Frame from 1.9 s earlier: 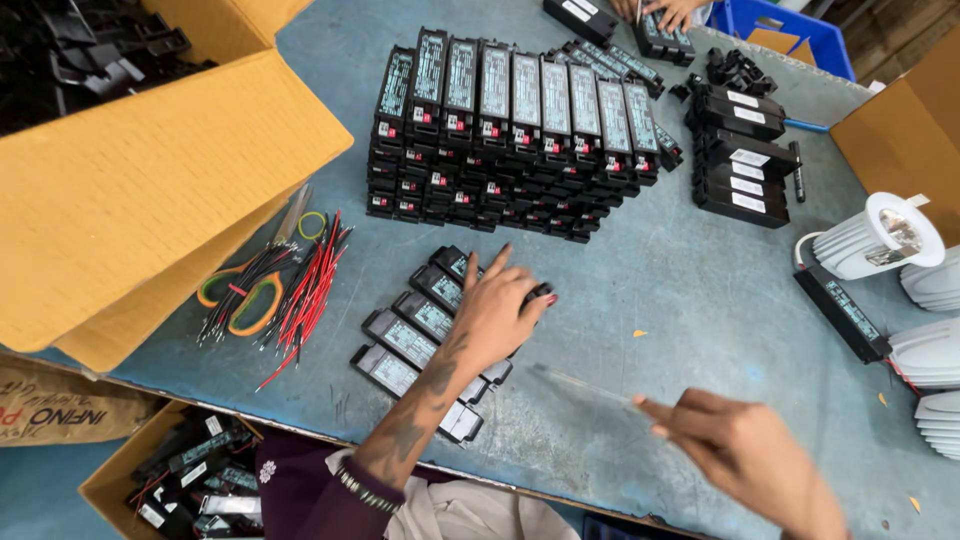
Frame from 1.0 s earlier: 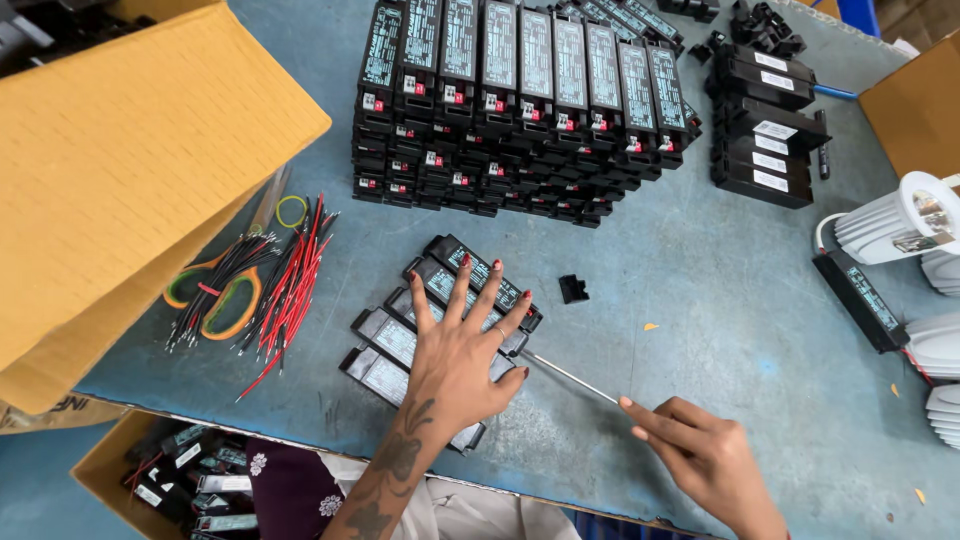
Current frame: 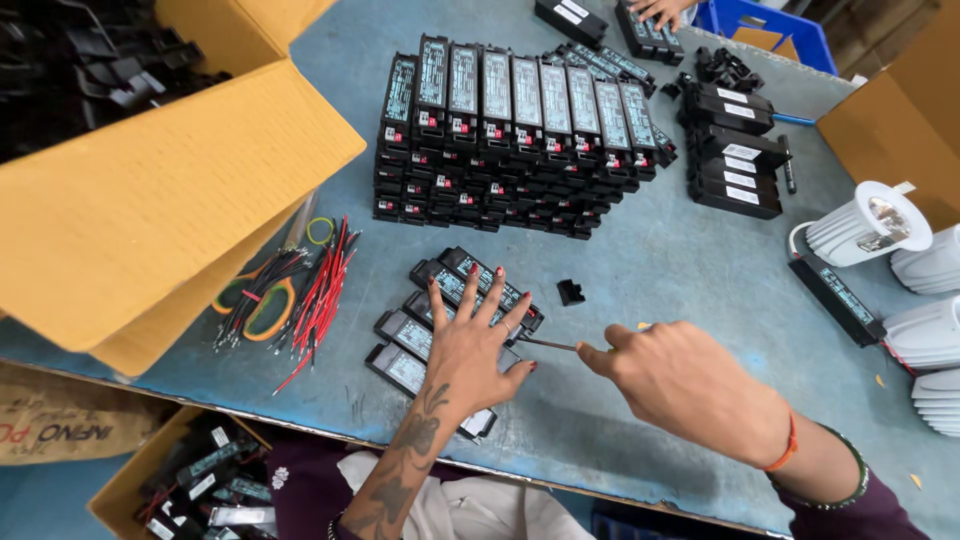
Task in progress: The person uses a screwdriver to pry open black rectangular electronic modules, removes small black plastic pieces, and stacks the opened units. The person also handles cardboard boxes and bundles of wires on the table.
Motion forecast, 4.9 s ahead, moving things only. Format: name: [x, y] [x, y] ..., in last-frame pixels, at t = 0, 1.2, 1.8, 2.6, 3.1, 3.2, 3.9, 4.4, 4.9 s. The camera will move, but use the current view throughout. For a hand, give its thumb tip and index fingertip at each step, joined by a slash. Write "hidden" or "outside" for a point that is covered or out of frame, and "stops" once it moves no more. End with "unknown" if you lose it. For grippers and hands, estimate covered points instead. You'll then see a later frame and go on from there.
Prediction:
yellow-handled screwdriver: [582, 349] [578, 343] [622, 423] [614, 405] [631, 404] [635, 432] [576, 467] [577, 436] [558, 422]
black rectangular labelled module: [425, 309] [425, 309] [480, 342] [480, 341] [476, 340] [485, 341] stops
black rectangular labelled module: [413, 376] [413, 376] [413, 376] [413, 376] [413, 376] [413, 376] [435, 379] [435, 382] [428, 377]
small black plastic end cap: [514, 334] [502, 331] [570, 354] stops
small black plastic end cap: [517, 367] [517, 367] [517, 367] [517, 367] [652, 197] hidden hidden hidden [657, 185]
small black plastic end cap: [480, 424] [480, 424] [480, 424] [480, 424] [480, 424] [480, 424] [480, 424] [487, 416] [495, 410]
left hand: [530, 367]/[527, 296] [521, 353]/[500, 288] [502, 338]/[466, 278] [504, 336]/[468, 276] [498, 339]/[465, 280] [497, 337]/[462, 281] [500, 343]/[457, 283] [496, 343]/[459, 287] [501, 416]/[505, 351]
right hand: [634, 373]/[581, 343] [617, 360]/[573, 336] [651, 457]/[627, 419] [670, 438]/[616, 398] [676, 437]/[627, 402] [681, 464]/[632, 426] [615, 492]/[582, 460] [643, 469]/[580, 426] [626, 451]/[562, 418]

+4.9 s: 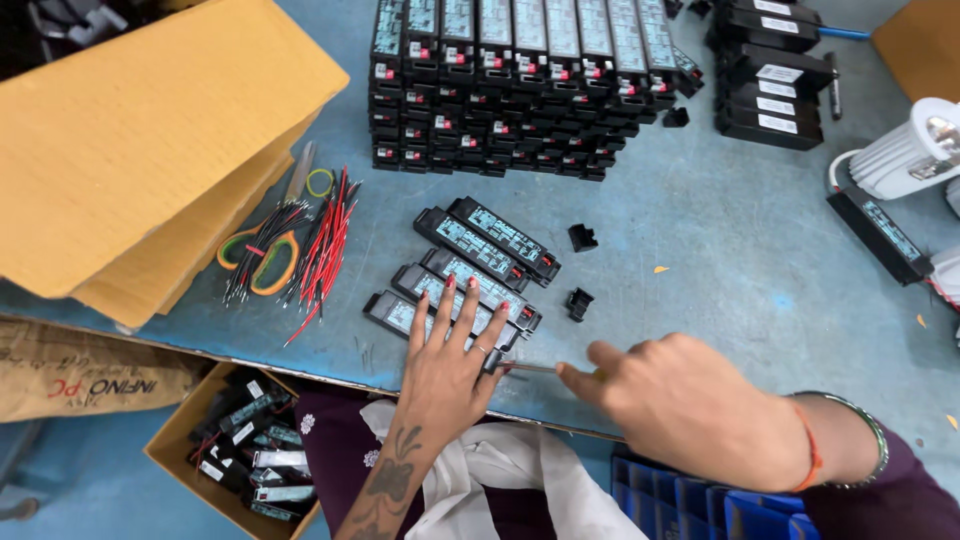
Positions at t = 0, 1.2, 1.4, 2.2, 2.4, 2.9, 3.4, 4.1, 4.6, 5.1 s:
yellow-handled screwdriver: [561, 372] [595, 387] [602, 376] [577, 366] [571, 372] [577, 343] [566, 323] [726, 276] [736, 291] [736, 291]
black rectangular labelled module: [453, 306] [453, 306] [453, 306] [447, 304] [445, 307] [434, 283] [438, 285] [454, 286] stops
black rectangular labelled module: [426, 330] [418, 318] [416, 313] [466, 353] stops
small black plastic end cap: [582, 237] [582, 237] [582, 237] [582, 237] [582, 237] [582, 237] [582, 237] [582, 237] [601, 252] hidden
small black plastic end cap: [579, 303] [579, 303] [579, 303] [579, 303] [579, 303] [579, 303] [579, 303] [603, 294] hidden hidden
small black plastic end cap: [497, 361] [508, 346] [510, 339] hidden hidden hidden hidden hidden hidden hidden
small black plastic end cap: [507, 337] [507, 337] [507, 337] [507, 337] [507, 337] [462, 338] [475, 314] [567, 292] [616, 280] hidden
left hand: [506, 368]/[506, 302] [503, 325]/[517, 292] [503, 323]/[517, 289] [445, 284]/[437, 248] [447, 286]/[443, 248] [498, 349]/[506, 312] [484, 318]/[487, 285] [613, 304]/[605, 276] [585, 305]/[596, 274] [687, 314]/[691, 261]
right hand: [631, 400]/[565, 368] [637, 413]/[598, 378] [653, 400]/[602, 363] [625, 398]/[577, 363] [618, 404]/[568, 365] [633, 365]/[564, 332] [630, 332]/[572, 315] [713, 305]/[710, 270] [615, 270]/[604, 251] [687, 284]/[644, 277]

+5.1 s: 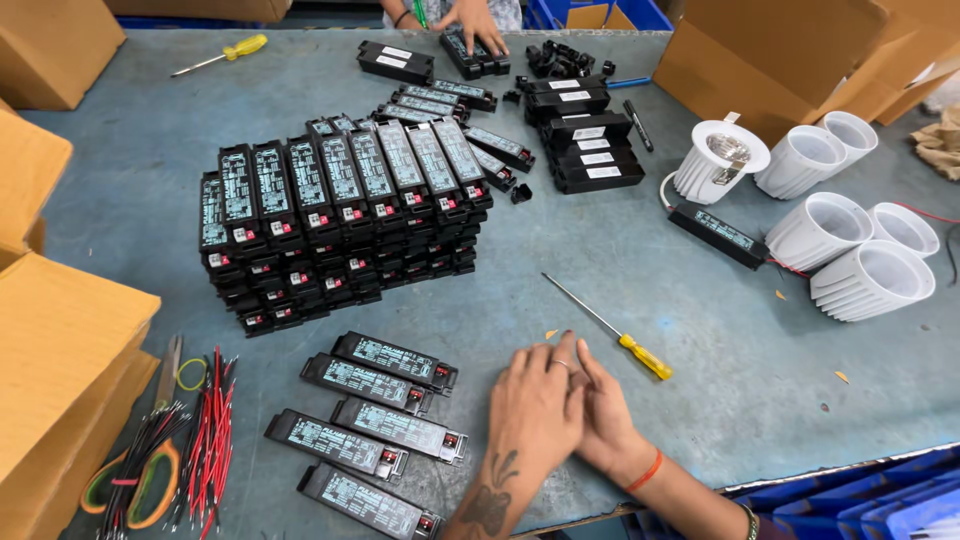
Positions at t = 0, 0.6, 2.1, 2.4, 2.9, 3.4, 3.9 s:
black rectangular labelled module: [394, 360] [394, 360] [394, 360] [394, 360] [415, 355] [397, 361] [389, 396]
black rectangular labelled module: [367, 384] [367, 384] [367, 384] [367, 384] [399, 382] [416, 388] [418, 415]
black rectangular labelled module: [399, 429] [399, 429] [399, 429] [385, 425] [403, 423] [441, 396] [450, 409]
black rectangular labelled module: [338, 444] [325, 440] [342, 457] [360, 472] [378, 462] [464, 418] [480, 413]
black rectangular labelled module: [369, 503] [395, 518] [375, 521] [368, 516] [361, 503] [484, 454] [504, 409]
left hand: [580, 386]/[567, 333] [409, 444]/[390, 401] [301, 438]/[263, 405] [324, 455]/[300, 419] [392, 357]/[379, 322] [394, 399]/[366, 359] [430, 431]/[390, 377]
right hand: [578, 349]/[538, 355] [657, 318]/[657, 297] [474, 496]/[461, 410] outside/[380, 461] [366, 531]/[356, 460] [506, 455]/[481, 416] [462, 503]/[497, 386]

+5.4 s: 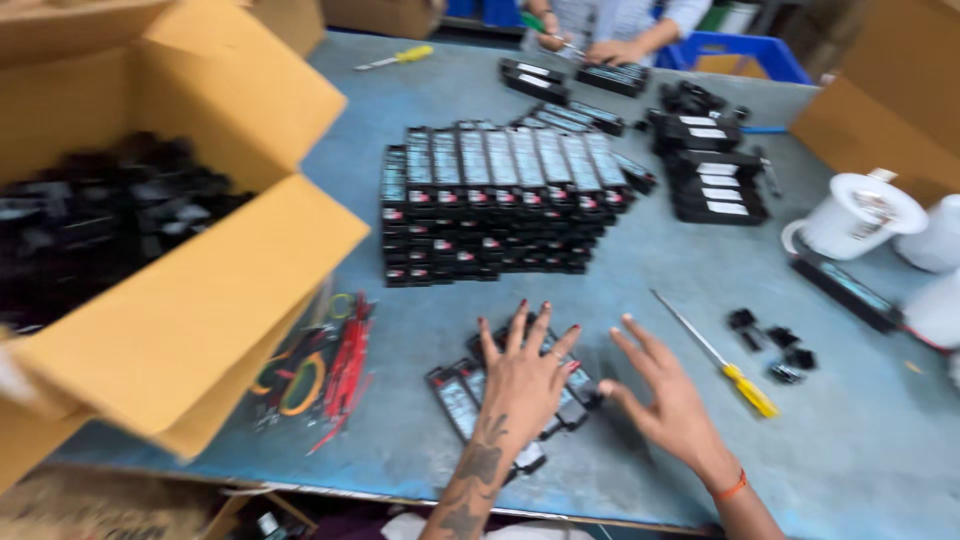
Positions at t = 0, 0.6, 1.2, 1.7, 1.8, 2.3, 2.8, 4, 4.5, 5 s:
yellow-handled screwdriver: [715, 355] [700, 343] [674, 409] [689, 493] [693, 459] [699, 435] [682, 455] [671, 453] [657, 414] [655, 448]
black rectangular labelled module: [489, 357] [513, 355] stops
black rectangular labelled module: [537, 368] [514, 345] stops
black rectangular labelled module: [567, 370] [573, 348] [573, 348] [573, 348] [573, 348] [573, 348] [569, 349] [566, 338] [562, 339] [557, 337]
left hand: [570, 370]/[572, 333] [571, 370]/[571, 344] [581, 374]/[573, 341] [606, 382]/[592, 356] [606, 381]/[592, 356] [604, 382]/[591, 359] [605, 382]/[591, 359] [586, 385]/[600, 347] [583, 381]/[589, 344] [579, 383]/[592, 351]
right hand: [608, 395]/[621, 333] [699, 366]/[712, 343] [694, 423]/[685, 403] [677, 451]/[684, 445] [678, 428]/[689, 421] [710, 437]/[698, 409] [724, 480]/[690, 441] [719, 493]/[668, 430] [718, 441]/[655, 396] [696, 482]/[651, 429]

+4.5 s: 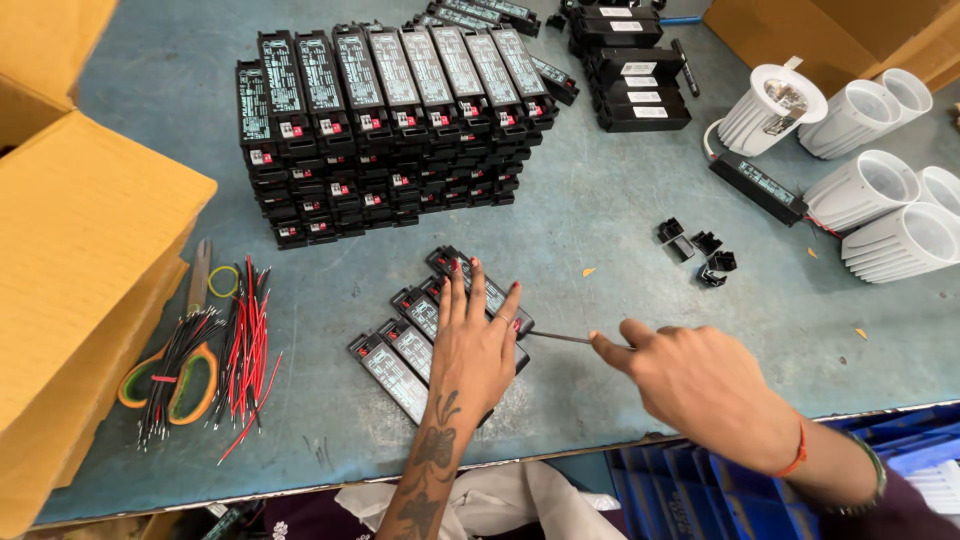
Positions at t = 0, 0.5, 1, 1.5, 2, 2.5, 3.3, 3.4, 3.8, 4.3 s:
yellow-handled screwdriver: [594, 342] [592, 372] [580, 333] [589, 366] [580, 327] [638, 363] [612, 394] [613, 393] [613, 395] [602, 400]
black rectangular labelled module: [437, 293] [437, 293] [437, 293] [437, 293] [437, 293] [437, 293] [483, 316] stops
black rectangular labelled module: [482, 291] [477, 289] [478, 291] [482, 289] [486, 286] [490, 273] stops
small black plastic end cap: [522, 324] [520, 327] [521, 326] [521, 324] [528, 319] [533, 302] [567, 285] stops
left hand: [516, 324]/[520, 283] [512, 327]/[523, 290] [523, 342]/[522, 295] [521, 340]/[526, 290] [526, 336]/[520, 297] [537, 307]/[532, 290] [526, 374]/[534, 324] stops
right hand: [655, 370]/[591, 331] [634, 407]/[588, 363] [641, 346]/[575, 323] [630, 405]/[589, 360] [635, 344]/[576, 319] [700, 400]/[631, 354] [667, 425]/[613, 384] [666, 424]/[616, 383] [671, 421]/[616, 384] [650, 435]/[604, 395]

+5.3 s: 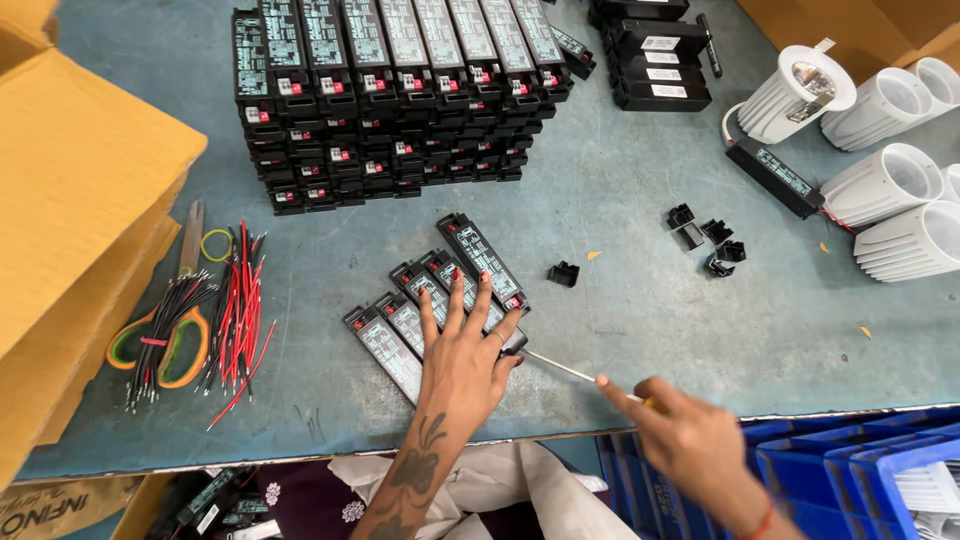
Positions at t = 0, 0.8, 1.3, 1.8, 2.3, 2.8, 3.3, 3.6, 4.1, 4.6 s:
yellow-handled screwdriver: [598, 381] [567, 345] [617, 390] [585, 392] [573, 398] [553, 410] [551, 379] [563, 389] [546, 397] [556, 362]
black rectangular labelled module: [430, 300] [430, 300] [430, 300] [463, 308] [455, 309] [437, 305] [440, 323] [438, 324] [441, 310] [442, 312]
small black plastic end cap: [514, 342] [514, 337] [527, 286] [539, 241] stops
left hand: [517, 359]/[518, 312] [518, 349]/[512, 312] [571, 306]/[566, 253] [517, 380]/[490, 297] [517, 384]/[489, 296] [516, 392]/[479, 294] [499, 383]/[473, 301] [508, 386]/[473, 298] [512, 384]/[477, 295] [498, 355]/[478, 292]
right hand: [640, 413]/[593, 372] [623, 370]/[561, 331] [666, 427]/[618, 377] [639, 420]/[585, 381] [616, 433]/[577, 395] [600, 454]/[552, 406] [617, 410]/[544, 364] [625, 428]/[558, 380] [589, 443]/[543, 389] [620, 390]/[551, 344]

